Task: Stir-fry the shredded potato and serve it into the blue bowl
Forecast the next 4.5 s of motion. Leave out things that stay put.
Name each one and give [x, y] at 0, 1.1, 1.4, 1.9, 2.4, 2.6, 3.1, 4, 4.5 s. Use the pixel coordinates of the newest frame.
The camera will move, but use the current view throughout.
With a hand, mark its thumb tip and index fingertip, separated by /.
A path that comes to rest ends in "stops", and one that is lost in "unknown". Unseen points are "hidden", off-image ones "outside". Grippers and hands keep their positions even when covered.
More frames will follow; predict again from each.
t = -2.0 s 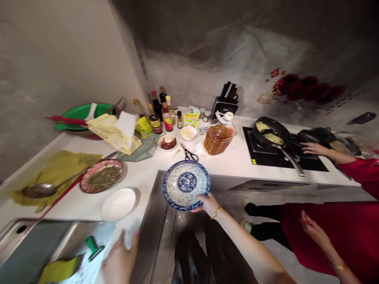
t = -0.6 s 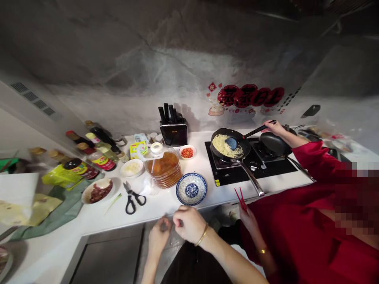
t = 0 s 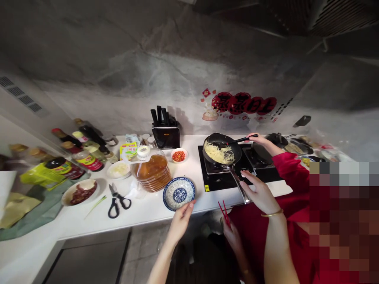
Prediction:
black spatula: [238, 141] [238, 141] [243, 147] [271, 142] [271, 141] [270, 140] [269, 140] [268, 139] [264, 148]
left hand: [194, 204]/[197, 201] [241, 187]/[241, 193] [243, 181]/[245, 188] stops
right hand: [242, 182]/[240, 171] [248, 167]/[251, 164] [240, 161]/[239, 156] [250, 154]/[244, 152] unknown

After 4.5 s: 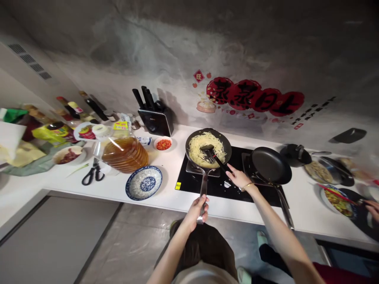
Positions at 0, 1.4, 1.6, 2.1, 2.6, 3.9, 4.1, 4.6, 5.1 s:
black spatula: [218, 161] [216, 157] [217, 162] [226, 163] [226, 156] [210, 149] [216, 142] [214, 149] [209, 146]
right hand: [230, 171]/[228, 165] [229, 169]/[226, 163] [229, 164]/[225, 160] [237, 166]/[235, 162] [244, 160]/[240, 158] [224, 154]/[221, 150] [225, 149]/[225, 147] [229, 155]/[227, 150] [222, 153]/[219, 148]

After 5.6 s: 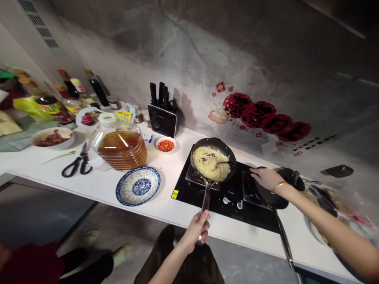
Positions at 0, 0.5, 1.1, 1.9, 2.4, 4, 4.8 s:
black spatula: [238, 165] [239, 174] [233, 176] [221, 162] [222, 167] [244, 168] [235, 174]
right hand: [254, 173]/[251, 168] [253, 183]/[249, 180] [248, 181]/[243, 178] [234, 170]/[231, 164] [236, 176]/[232, 171] [265, 173]/[258, 171] [251, 176]/[245, 172]

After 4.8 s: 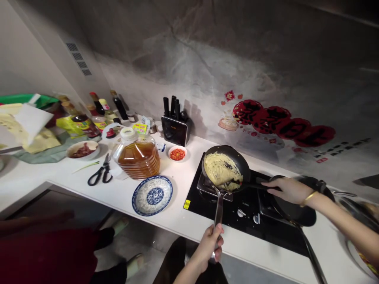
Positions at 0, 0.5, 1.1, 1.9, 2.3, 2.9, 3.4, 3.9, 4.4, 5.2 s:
black spatula: [249, 185] [246, 188] [247, 189] [239, 168] [236, 174] [244, 181] [243, 186] [245, 188] [254, 179] [238, 196]
right hand: [269, 187]/[261, 182] [265, 191]/[257, 186] [263, 194]/[256, 188] [251, 177]/[248, 174] [255, 183]/[250, 177] [260, 188]/[254, 182] [260, 190]/[253, 184] [264, 192]/[256, 185] [279, 184]/[271, 181] [250, 216]/[249, 209]

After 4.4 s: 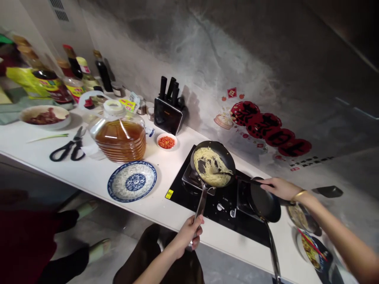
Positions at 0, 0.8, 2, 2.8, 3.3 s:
black spatula: [240, 177] [222, 191] [233, 180] [226, 167] [224, 164]
right hand: [261, 185]/[254, 181] [230, 210]/[229, 203] [247, 186]/[241, 184] [235, 179]/[233, 176] [232, 174]/[230, 170]

